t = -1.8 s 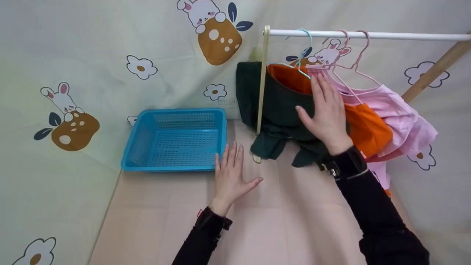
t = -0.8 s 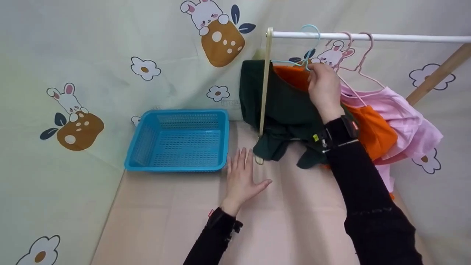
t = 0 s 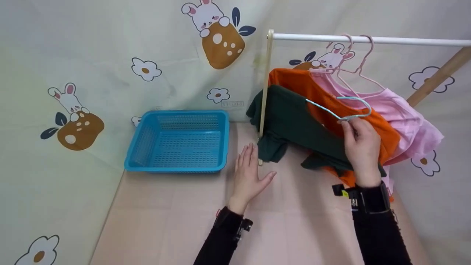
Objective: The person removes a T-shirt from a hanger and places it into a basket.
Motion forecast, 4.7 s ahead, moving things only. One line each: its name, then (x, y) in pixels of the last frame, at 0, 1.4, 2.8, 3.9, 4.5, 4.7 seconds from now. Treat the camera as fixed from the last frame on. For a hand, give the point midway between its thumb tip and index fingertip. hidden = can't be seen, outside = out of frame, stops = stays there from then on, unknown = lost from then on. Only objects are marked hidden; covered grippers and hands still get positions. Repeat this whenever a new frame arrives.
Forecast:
dark green T-shirt: (302, 129) (296, 149) (287, 167) (289, 175) stops
light blue hanger: (339, 119) (332, 175) (308, 143) (341, 103) (314, 74) (303, 74)
left hand: (262, 160) (255, 156) (252, 173) (235, 180) stops
right hand: (339, 123) (331, 176) (316, 140) (345, 98) (313, 66) (302, 69)

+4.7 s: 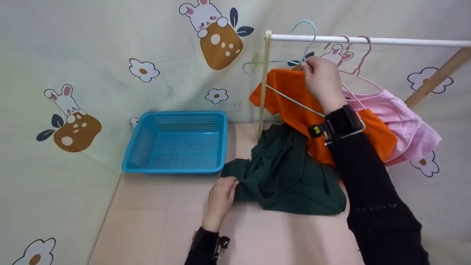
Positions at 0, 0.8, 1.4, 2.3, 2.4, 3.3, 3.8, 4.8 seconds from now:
dark green T-shirt: (287, 177) (286, 177) (286, 177) (281, 176) (279, 174) (198, 123) (179, 128) (194, 141)
light blue hanger: (301, 75) (292, 86) stops
left hand: (235, 183) (258, 178) (272, 186) (250, 177) (246, 170) (145, 100) (124, 103) (193, 140)
right hand: (300, 69) (299, 92) (299, 130) (312, 156) (314, 157) (360, 144) (374, 122) (347, 95)

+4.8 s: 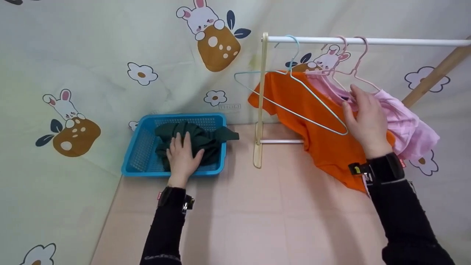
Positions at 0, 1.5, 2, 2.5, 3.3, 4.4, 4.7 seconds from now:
orange T-shirt: (333, 132) (326, 138) (328, 155) (327, 167) (312, 175) (302, 185) (301, 186)
pink hanger: (333, 79) (360, 87) (356, 131) (338, 167) (302, 178) (301, 174) (298, 175)
left hand: (192, 143) (228, 164) (237, 166) (242, 171) (253, 174) (243, 180) (240, 178)
right hand: (345, 95) (371, 108) (366, 151) (347, 183) (313, 184) (301, 167) (302, 171)

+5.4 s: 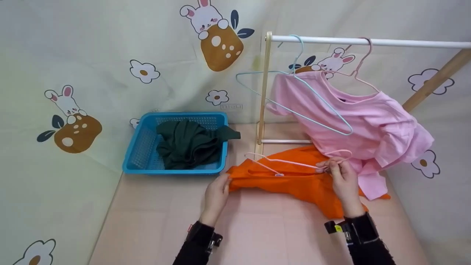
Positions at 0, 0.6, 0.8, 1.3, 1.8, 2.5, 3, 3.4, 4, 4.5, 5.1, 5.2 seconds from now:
orange T-shirt: (298, 179) (293, 186) (291, 186) (292, 186) (299, 188) (296, 190) stops
pink hanger: (313, 168) (289, 152) (285, 144) (305, 126) (366, 101) (366, 101) (341, 80) (325, 76) (322, 80) (319, 86) stops
left hand: (228, 180) (240, 193) (242, 199) (236, 200) (230, 196) (223, 195) (225, 196) (231, 195) (249, 193) (274, 195) (273, 195) (270, 195)
right hand: (325, 165) (299, 145) (297, 138) (324, 120) (402, 100) (388, 93) (347, 63) (329, 58) (319, 68) (323, 83) (329, 117) (327, 120)

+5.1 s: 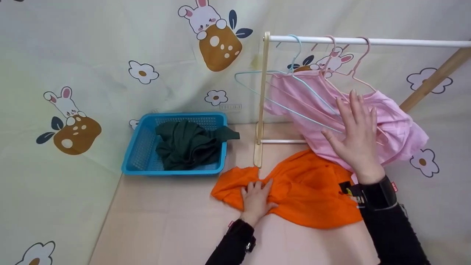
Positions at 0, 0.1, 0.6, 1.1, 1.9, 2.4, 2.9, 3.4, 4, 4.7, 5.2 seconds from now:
orange T-shirt: (294, 191) (295, 191) (288, 190) (267, 173) (184, 127) (168, 137) (173, 142) stops
left hand: (273, 194) (270, 195) (257, 180) (237, 153) (135, 105) (137, 117) (176, 144) (185, 151) (186, 155) (218, 165) (230, 172)
right hand: (328, 116) (327, 120) (329, 131) (327, 147) (339, 152) (343, 152) (349, 149) (356, 132) (356, 103) (347, 85) (355, 88)

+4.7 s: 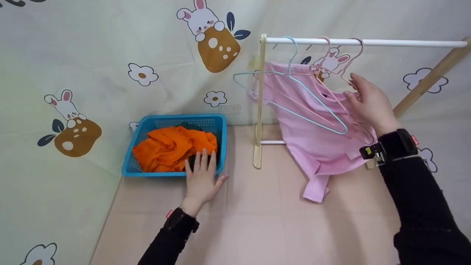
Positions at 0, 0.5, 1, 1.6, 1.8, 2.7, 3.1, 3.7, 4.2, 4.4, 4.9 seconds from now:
pink T-shirt: (325, 127) (327, 128) (345, 129) (355, 149) (350, 162) (334, 170) (310, 175) (296, 180) (295, 180) stops
pink hanger: (341, 78) (347, 77) (380, 73) (385, 109) (372, 133) (335, 178) (316, 177) (311, 174) stops
left hand: (218, 166) (230, 173) (236, 177) (245, 179) (246, 179) (254, 179) (257, 177) (248, 180) stops
right hand: (345, 85) (352, 88) (382, 86) (389, 120) (381, 140) (342, 181) (324, 182) (322, 178) (324, 175) (323, 175) (322, 161)

